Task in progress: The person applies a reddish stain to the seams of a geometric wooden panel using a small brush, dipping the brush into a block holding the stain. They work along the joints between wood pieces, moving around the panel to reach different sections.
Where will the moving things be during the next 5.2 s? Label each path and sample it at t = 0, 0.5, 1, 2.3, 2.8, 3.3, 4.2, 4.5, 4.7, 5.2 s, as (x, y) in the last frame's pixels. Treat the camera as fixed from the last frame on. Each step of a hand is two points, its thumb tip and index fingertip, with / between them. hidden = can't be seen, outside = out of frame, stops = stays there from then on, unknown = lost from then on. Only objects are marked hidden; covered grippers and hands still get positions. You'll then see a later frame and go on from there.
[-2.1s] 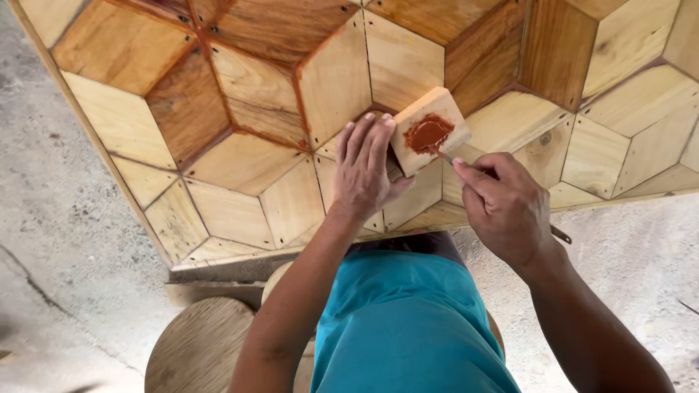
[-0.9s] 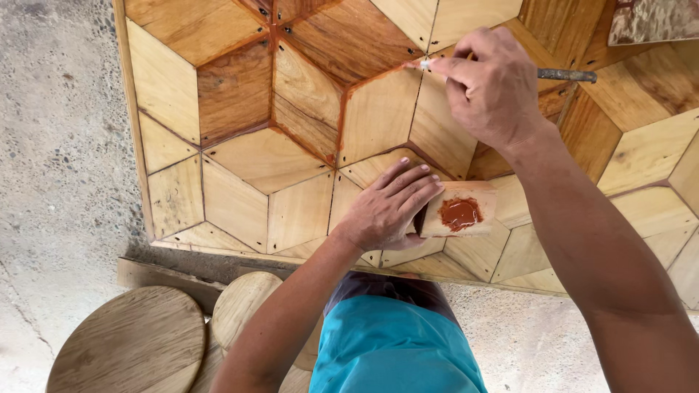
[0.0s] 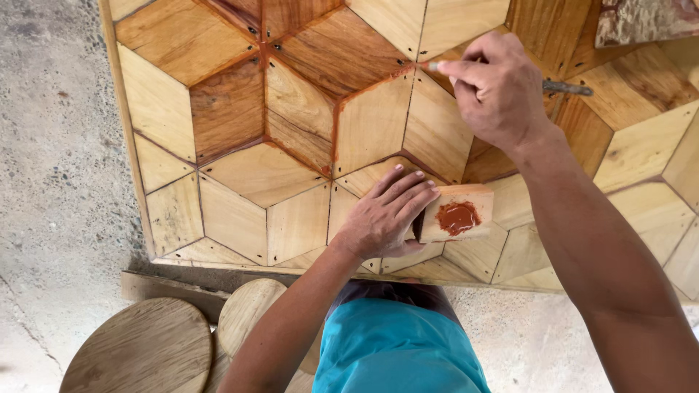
small wooden block with reddish stain: (457, 214) (454, 228) (453, 233) (453, 231) (449, 231) (450, 230) (456, 220) stops
thin metal stain applicator brush: (505, 77) (453, 96) (442, 102) (458, 100) (439, 113) (443, 112) (475, 97) (493, 90) (496, 92) (470, 83)
left hand: (422, 244)/(435, 188) (416, 255)/(437, 200) (415, 258)/(439, 203) (416, 257)/(439, 202) (418, 257)/(440, 201) (419, 258)/(440, 201) (416, 247)/(438, 194) stops
right hand: (452, 76)/(444, 81) (433, 99)/(431, 86) (433, 95)/(430, 84) (444, 94)/(445, 79) (421, 104)/(416, 90) (422, 104)/(417, 92) (460, 95)/(454, 78) (468, 80)/(461, 67) (457, 76)/(447, 68) (450, 75)/(441, 63)

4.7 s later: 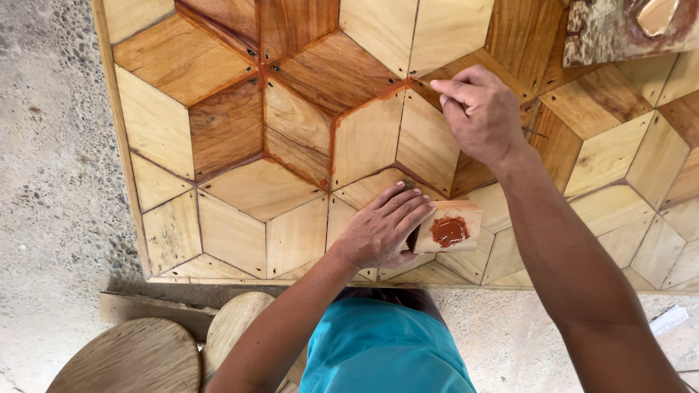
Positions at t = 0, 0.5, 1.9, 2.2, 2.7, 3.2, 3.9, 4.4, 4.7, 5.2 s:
small wooden block with reddish stain: (449, 227) (448, 226) (459, 209) (459, 208) (457, 207) (456, 209) (442, 151) stops
thin metal stain applicator brush: (481, 109) (458, 102) (426, 33) outside outside outside (540, 174) (538, 172) (461, 25) outside
left hand: (412, 253)/(431, 203) (409, 254)/(430, 202) (427, 244)/(437, 182) (428, 242)/(436, 182) (429, 242)/(435, 181) (425, 240)/(433, 182) (438, 199)/(403, 153) (441, 198)/(406, 153) (441, 197)/(411, 150) (439, 191)/(408, 146)
right hand: (446, 95)/(436, 87) (439, 94)/(431, 83) (391, 32)/(378, 22) outside outside/(389, 1) outside (501, 178)/(487, 169) (496, 181)/(477, 175) (433, 35)/(424, 26) outside

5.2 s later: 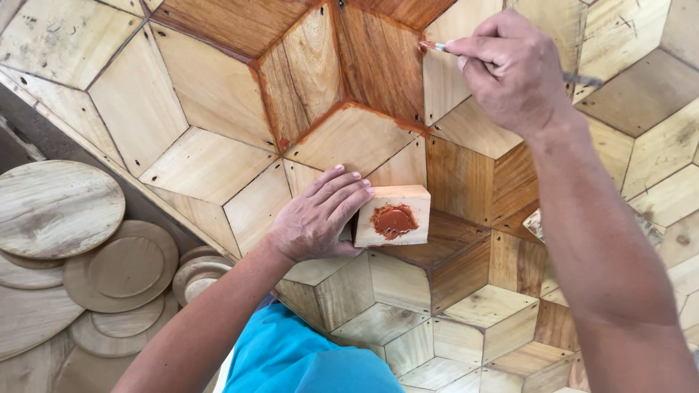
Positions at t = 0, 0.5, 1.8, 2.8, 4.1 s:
thin metal stain applicator brush: (510, 63) (523, 52) (517, 77) (521, 76) (514, 113)
right hand: (475, 57)/(457, 56) (479, 47)/(463, 51) (467, 92)/(447, 93) (488, 78)/(470, 83) (464, 119)/(457, 121)

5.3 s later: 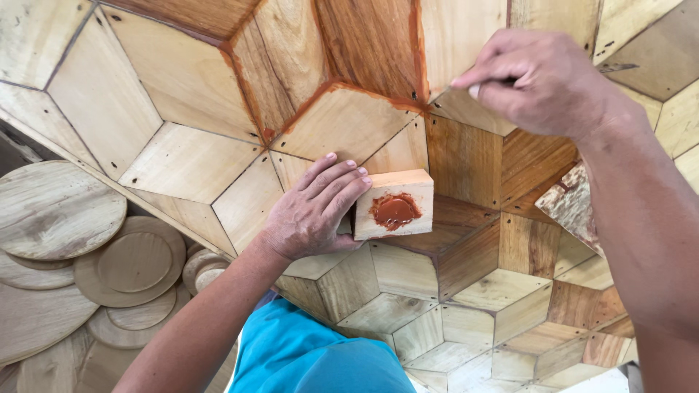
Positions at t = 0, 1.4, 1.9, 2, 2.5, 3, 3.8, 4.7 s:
small wooden block with reddish stain: (394, 205) (393, 206) (392, 206) (391, 207) (391, 208) (392, 222) stops
thin metal stain applicator brush: (530, 79) (522, 113) (466, 283) (469, 280) (458, 266) (464, 153) (462, 149) (468, 148)
left hand: (355, 238)/(366, 178) (353, 241)/(366, 178) (350, 241)/(365, 181) (352, 239)/(365, 182) (353, 241)/(364, 181) (353, 251)/(370, 191) stops
right hand: (482, 86)/(461, 88) (495, 103)/(484, 97) (428, 262)/(424, 248) (429, 260)/(424, 244) (427, 246)/(421, 234) (440, 128)/(432, 114) (440, 126)/(435, 114) (439, 121)/(434, 113)

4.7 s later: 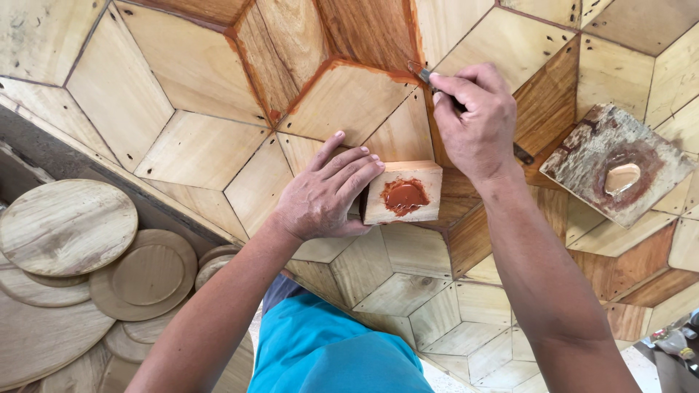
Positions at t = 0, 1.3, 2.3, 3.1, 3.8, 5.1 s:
thin metal stain applicator brush: (472, 114) (502, 138) (460, 251) (459, 263) (432, 278) outside
right hand: (441, 90)/(436, 82) (482, 133)/(476, 120) (443, 235)/(444, 221) (455, 259)/(467, 240) (410, 246)/(410, 233) outside

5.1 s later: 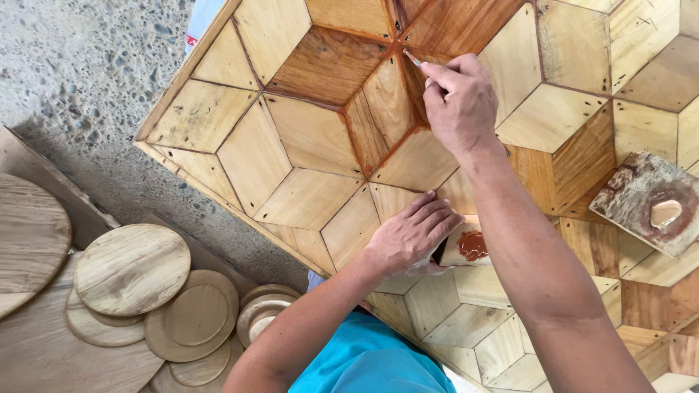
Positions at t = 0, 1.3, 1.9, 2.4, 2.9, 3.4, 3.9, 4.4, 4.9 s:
small wooden block with reddish stain: (466, 242) (457, 250) (457, 253) (456, 252) (458, 251) (459, 251) (459, 250) (467, 245) (416, 179)
thin metal stain applicator brush: (440, 85) (435, 91) (436, 92) (436, 96) (436, 94) (437, 97) (437, 103) (460, 116) (502, 267)
left hand: (442, 272)/(458, 213) (440, 275)/(458, 217) (439, 276)/(456, 218) (438, 276)/(457, 219) (437, 277)/(457, 218) (439, 276)/(459, 217) (437, 276)/(460, 217) (438, 280)/(455, 219) (403, 217)/(372, 164)
right hand: (432, 81)/(424, 69) (430, 88)/(423, 73) (424, 90)/(422, 75) (428, 91)/(423, 79) (430, 90)/(426, 76) (429, 93)/(426, 80) (427, 97)/(421, 85) (448, 109)/(441, 95) (462, 251)/(454, 231)

